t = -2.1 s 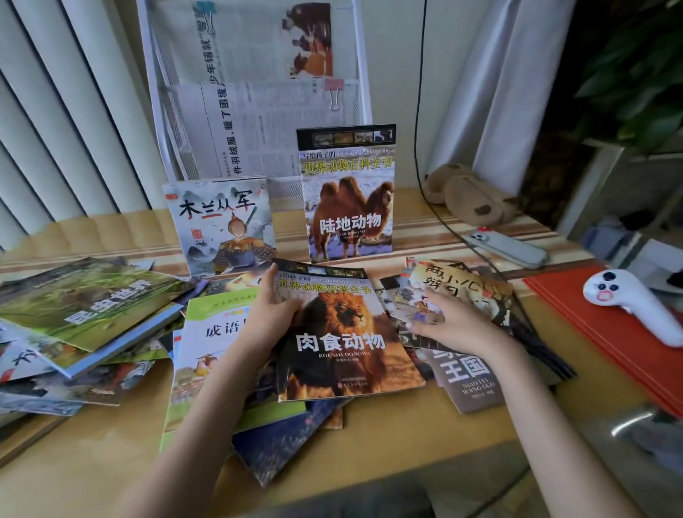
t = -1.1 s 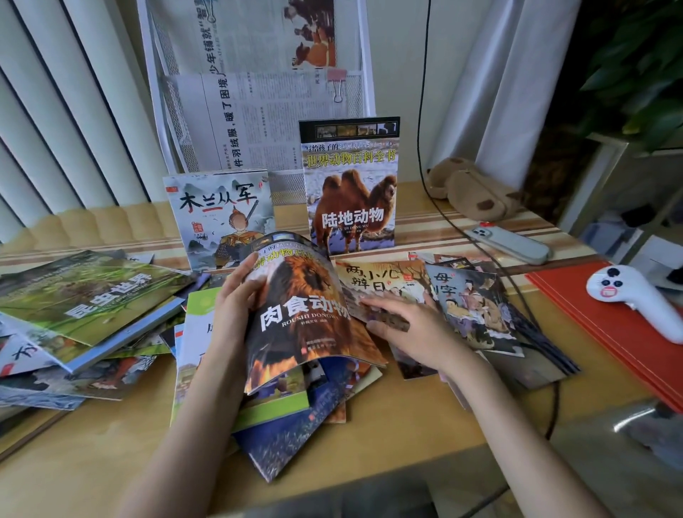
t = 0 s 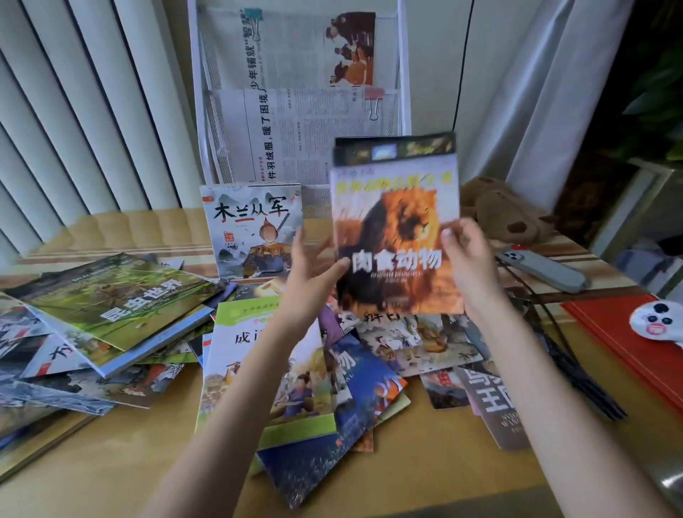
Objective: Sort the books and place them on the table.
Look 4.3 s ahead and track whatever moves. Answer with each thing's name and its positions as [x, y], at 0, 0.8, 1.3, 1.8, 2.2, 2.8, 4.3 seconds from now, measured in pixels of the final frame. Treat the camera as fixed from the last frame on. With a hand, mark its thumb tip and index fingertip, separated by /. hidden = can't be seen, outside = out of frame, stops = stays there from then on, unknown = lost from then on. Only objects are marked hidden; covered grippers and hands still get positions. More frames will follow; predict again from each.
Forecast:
lion cover animal book: [396, 226] [385, 204] stops
yellow picture books with tree cover: [418, 336] [418, 336] [422, 331] [439, 358] [463, 360] [521, 359] [450, 279]
left hand: [345, 263]/[305, 228] [359, 254]/[336, 217] [428, 315]/[401, 275] [467, 353]/[437, 296] [441, 319]/[417, 277] [433, 321]/[411, 289] [397, 310]/[394, 269]
right hand: [443, 230]/[435, 232] [414, 228]/[428, 205] [456, 294]/[468, 284] [496, 321]/[517, 303] [514, 325]/[525, 284] [548, 327]/[562, 299] [475, 282]/[499, 253]

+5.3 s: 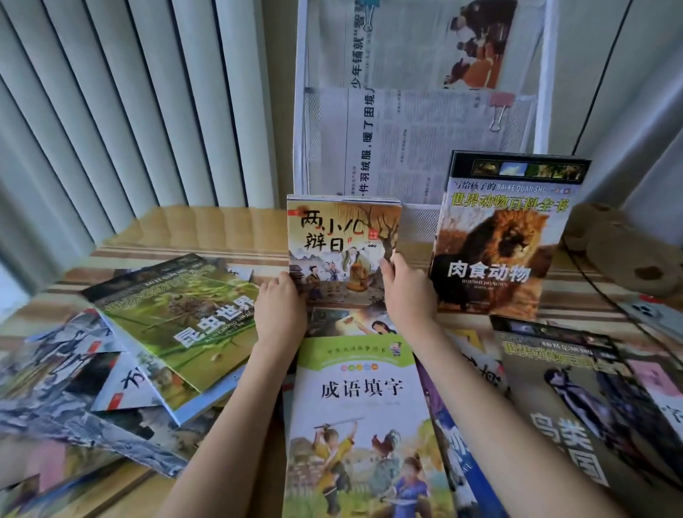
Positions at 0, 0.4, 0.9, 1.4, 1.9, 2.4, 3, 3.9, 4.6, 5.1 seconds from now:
green idiom crossword book: [361, 427] [361, 427] [389, 438] [423, 442] [473, 444] [583, 470] [577, 452] stops
woodpecker cover bird book: [592, 417] [592, 417] [592, 417] [609, 429] [609, 408] [614, 418] [540, 230] [507, 239] stops
picture books with goddess cover: hidden hidden hidden hidden [380, 371] [380, 371] [380, 371] [392, 377] [373, 414] [365, 271]
left hand: [296, 292]/[286, 287] [307, 305]/[314, 293] [352, 363]/[323, 320] [382, 370]/[366, 354] [448, 373]/[408, 319] [569, 346]/[551, 340] [476, 250]/[473, 186] [392, 297]/[407, 273] [294, 394]/[290, 371] [330, 255]/[304, 214]
right hand: [384, 258]/[393, 266] [399, 299]/[415, 315] [413, 359]/[417, 332] [478, 351]/[495, 321] [615, 367]/[606, 384] [594, 348]/[569, 344] [572, 270]/[584, 254] [433, 330]/[442, 301] [397, 426]/[418, 371] [401, 281]/[411, 258]

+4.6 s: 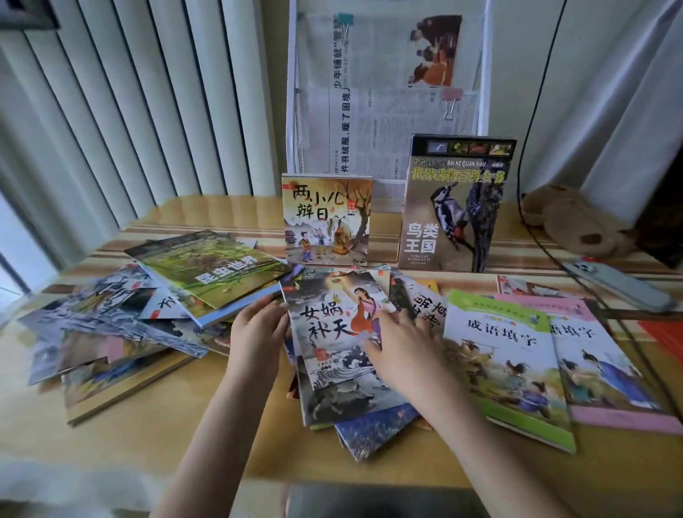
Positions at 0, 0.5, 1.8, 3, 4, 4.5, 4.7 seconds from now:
green idiom crossword book: [504, 361] [504, 361] [504, 361] [504, 361] [504, 361] [517, 370] [523, 376]
picture books with goddess cover: [344, 326] [331, 212] [327, 221] stops
blue shark cover book: [374, 427] [374, 427] [374, 427] [420, 214] [456, 202] stops
left hand: [285, 310]/[283, 299] [306, 199]/[288, 170] [283, 256]/[284, 272] [387, 193]/[376, 188] [412, 258]/[391, 216] [490, 354]/[463, 290] [510, 366]/[468, 293]
right hand: [361, 334]/[381, 301] [362, 225]/[372, 212] [374, 256]/[380, 258] [449, 222]/[466, 202] [472, 231]/[515, 212] [546, 322]/[590, 310] [562, 319]/[595, 314]

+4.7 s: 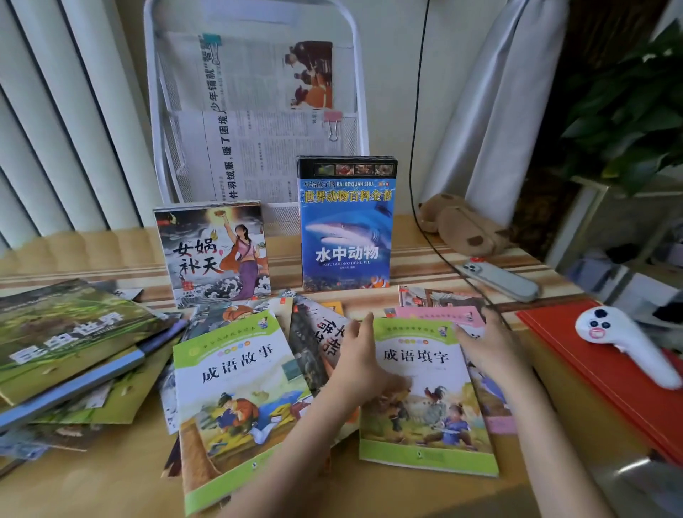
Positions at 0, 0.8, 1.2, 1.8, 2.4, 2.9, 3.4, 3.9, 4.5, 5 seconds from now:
green idiom crossword book: [422, 387] [447, 285] [431, 290] [363, 268] [347, 300] [241, 409] [212, 389] [206, 372] outside [107, 243]
pink idiom crossword book: [478, 363] [375, 247] [436, 220] [312, 246] [295, 294] [221, 315] [105, 349] [189, 279] hidden hidden
green idiom story book: [243, 397] [243, 397] [243, 397] [242, 416] [220, 438] outside outside [161, 495] hidden hidden
left hand: [409, 379]/[368, 310] [421, 296]/[400, 280] [390, 322]/[384, 303] [284, 312]/[268, 302] [251, 382]/[241, 328] [169, 374]/[177, 339] [150, 343]/[160, 326] [187, 354]/[164, 328] outside [81, 269]/[77, 260]
right hand: [451, 322]/[478, 312] [479, 268]/[480, 245] [449, 294]/[451, 283] [386, 272]/[388, 267] [370, 282]/[370, 290] [265, 360]/[298, 345] [237, 351]/[257, 342] [224, 348]/[241, 307] [75, 242]/[79, 240] [146, 246]/[156, 250]

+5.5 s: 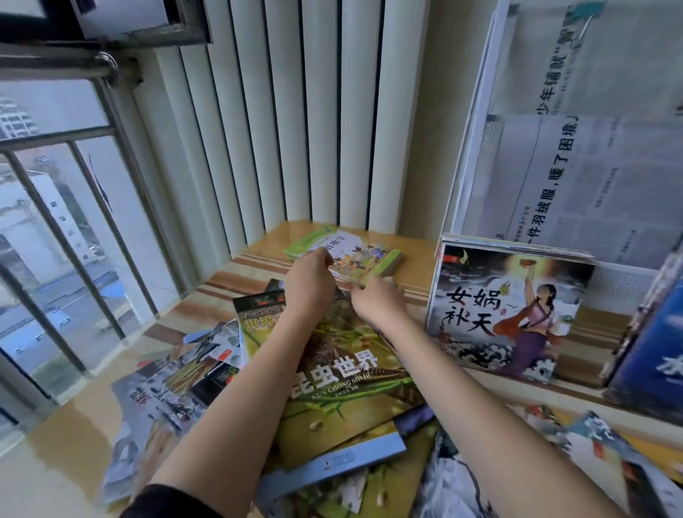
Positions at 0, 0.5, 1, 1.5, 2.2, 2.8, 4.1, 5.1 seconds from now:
green insect cover book: [331, 368] [324, 374] [336, 398] [402, 405] [541, 423] [601, 486] outside hidden
blue idiom story book: [336, 459] [336, 459] outside outside outside [453, 488] stops
camel cover animal book: hidden hidden [240, 324] [258, 330] [420, 347] [368, 314] outside outside
left hand: [317, 269]/[328, 259] [283, 333]/[260, 313] [281, 381]/[272, 354] [269, 338]/[285, 363] [414, 359]/[436, 361] [300, 207]/[307, 192] [668, 344]/[612, 265] [649, 389]/outside
right hand: [356, 285]/[369, 282] [344, 359]/[371, 323] [366, 382]/[387, 344] [430, 383]/[458, 342] [576, 434]/[580, 379] [638, 450]/[625, 384] outside outside

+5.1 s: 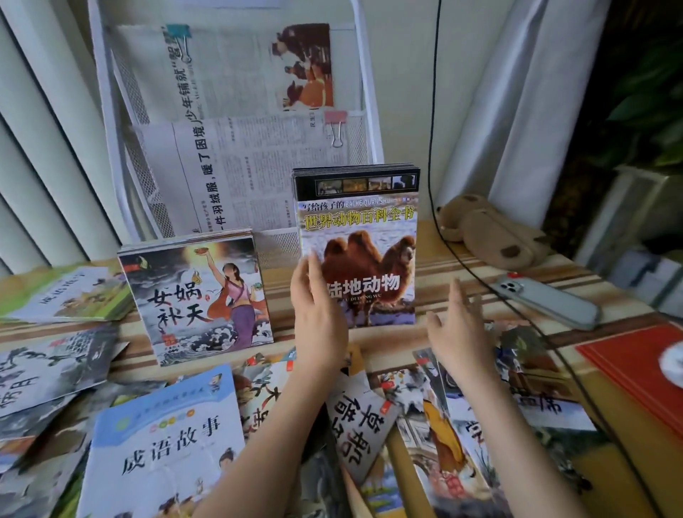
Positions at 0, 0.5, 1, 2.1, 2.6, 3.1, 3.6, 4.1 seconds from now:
picture books with canopy bed cover: [512, 390] [494, 412] [489, 412] [495, 445] [499, 420] [496, 351] [453, 334] [437, 321]
left hand: [320, 311]/[306, 249] [400, 381]/[410, 341] [390, 418]/[407, 344] [411, 432]/[402, 363] [415, 395]/[408, 336] [430, 324]/[431, 297] [427, 328]/[414, 303] [404, 315]/[388, 286]
right hand: [430, 309]/[457, 272] [466, 369]/[483, 333] [488, 382]/[516, 342] [489, 354]/[515, 358] [510, 341]/[512, 327] [529, 322]/[541, 303] [477, 326]/[508, 302] [461, 342]/[496, 313]

